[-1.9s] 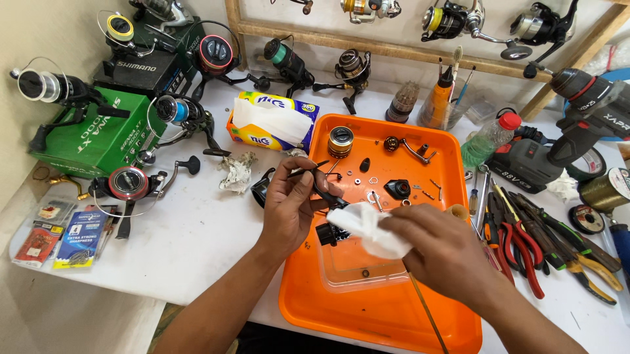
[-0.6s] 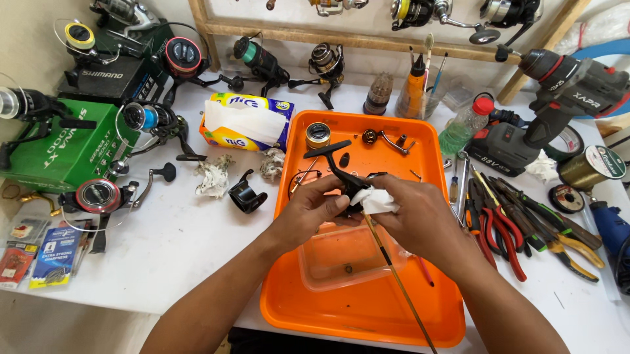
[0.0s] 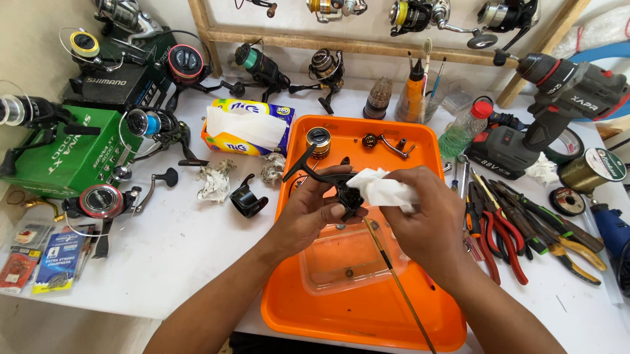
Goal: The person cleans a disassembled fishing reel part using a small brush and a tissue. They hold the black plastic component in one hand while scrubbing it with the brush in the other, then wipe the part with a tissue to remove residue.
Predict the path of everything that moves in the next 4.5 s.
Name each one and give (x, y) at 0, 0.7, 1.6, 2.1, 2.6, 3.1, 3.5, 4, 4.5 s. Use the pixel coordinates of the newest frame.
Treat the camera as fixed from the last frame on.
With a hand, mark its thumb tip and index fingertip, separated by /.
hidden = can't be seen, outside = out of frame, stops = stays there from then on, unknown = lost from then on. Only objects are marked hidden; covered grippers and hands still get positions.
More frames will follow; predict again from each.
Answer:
black fishing reel body: (344, 192) (338, 192) (336, 202) (336, 205) (336, 201) (340, 204) (338, 202) (338, 198) (340, 206)
white tissue: (382, 190) (352, 202) (362, 213) (362, 220) (364, 202) (374, 203) (367, 197) (364, 214) (366, 220)
left hand: (346, 207)/(349, 169) (339, 197)/(345, 169) (345, 215)/(344, 191) (347, 220)/(348, 195) (337, 208)/(342, 180) (340, 210)/(348, 184) (341, 208)/(349, 181) (343, 206)/(349, 177) (355, 216)/(360, 189)
right hand: (385, 187)/(390, 177) (361, 213)/(345, 196) (372, 220)/(358, 210) (358, 230)/(350, 219) (371, 214)/(353, 197) (372, 216)/(363, 199) (379, 206)/(365, 184) (362, 222)/(354, 198) (362, 223)/(352, 207)

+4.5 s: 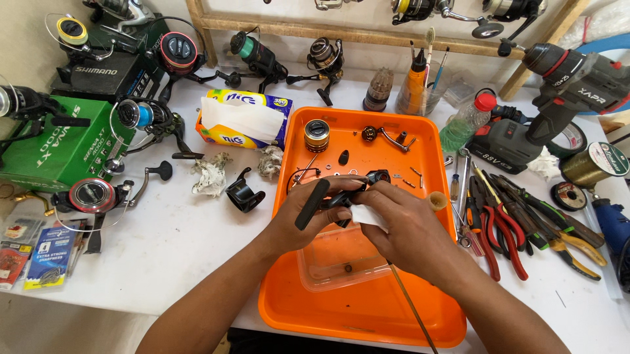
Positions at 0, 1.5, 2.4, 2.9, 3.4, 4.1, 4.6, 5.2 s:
white tissue: (366, 215) (365, 203) (367, 203) (374, 205) (374, 221) (363, 207) (394, 200) (357, 223)
left hand: (355, 212)/(360, 184) (346, 209)/(350, 180) (347, 207)/(349, 176) (352, 215)/(351, 180) (353, 216)/(356, 185) (348, 203)/(352, 171) (338, 195)/(356, 172) (345, 196)/(362, 171)
right hand: (361, 218)/(352, 202) (363, 198)/(354, 187) (369, 193)/(358, 186) (374, 205)/(365, 190) (372, 220)/(361, 206) (367, 199)/(353, 190) (391, 206)/(379, 185) (361, 210)/(345, 204)

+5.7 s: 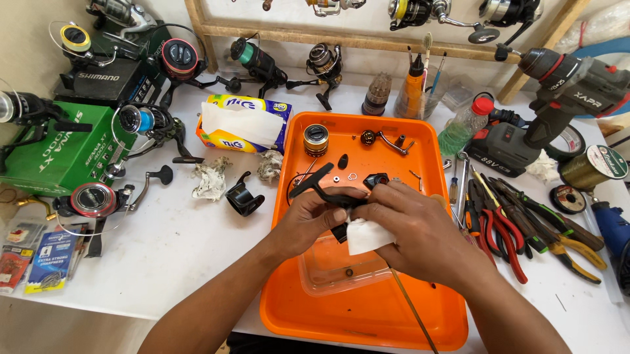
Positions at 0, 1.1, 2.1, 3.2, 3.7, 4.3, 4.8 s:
white tissue: (366, 235) (394, 223) (366, 219) (364, 208) (387, 213) (373, 222) (362, 227)
left hand: (346, 210)/(358, 190) (332, 204)/(342, 178) (334, 193)/(346, 174) (346, 201)/(352, 175) (346, 201)/(354, 176) (344, 208)/(353, 184) (344, 211)/(351, 188)
right hand: (369, 228)/(357, 220) (388, 228)/(374, 210) (373, 209)/(355, 194) (375, 196)/(361, 187) (394, 203)/(381, 195) (372, 217)/(359, 209) (370, 210)/(353, 209)

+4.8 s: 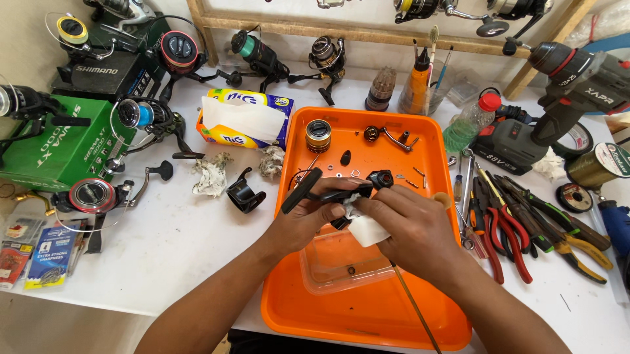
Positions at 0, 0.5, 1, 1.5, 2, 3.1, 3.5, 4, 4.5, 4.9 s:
white tissue: (365, 226) (405, 208) (367, 226) (382, 225) (369, 222) (363, 210) (361, 217) (364, 225) (432, 180) (375, 221)
left hand: (347, 210)/(354, 185) (332, 199)/(344, 176) (341, 199)/(351, 177) (347, 202)/(360, 184) (343, 194)/(354, 178) (343, 194)/(354, 173) (349, 202)/(357, 177) (347, 201)/(358, 181) (328, 189)/(349, 173) (339, 195)/(357, 179)
right hand: (373, 208)/(356, 208) (392, 206)/(390, 192) (367, 218)/(357, 206) (384, 218)/(370, 209) (382, 210)/(361, 198) (374, 202)/(364, 190) (373, 202)/(358, 195) (368, 204)/(357, 206) (408, 207)/(416, 174) (382, 216)/(366, 202)

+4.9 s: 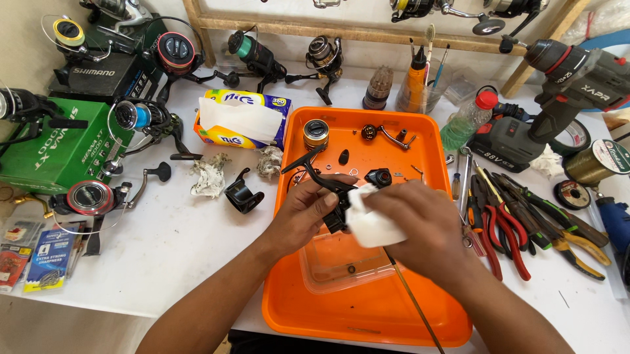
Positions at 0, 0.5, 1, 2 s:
white tissue: (372, 220) (354, 224) (353, 216) (377, 207)
left hand: (336, 194)/(354, 178) (342, 197)/(357, 178) (332, 188)/(351, 177) (326, 202)/(339, 180)
right hand: (379, 215)/(362, 201) (363, 231)/(352, 213) (385, 202)/(347, 202) (394, 221)/(374, 179)

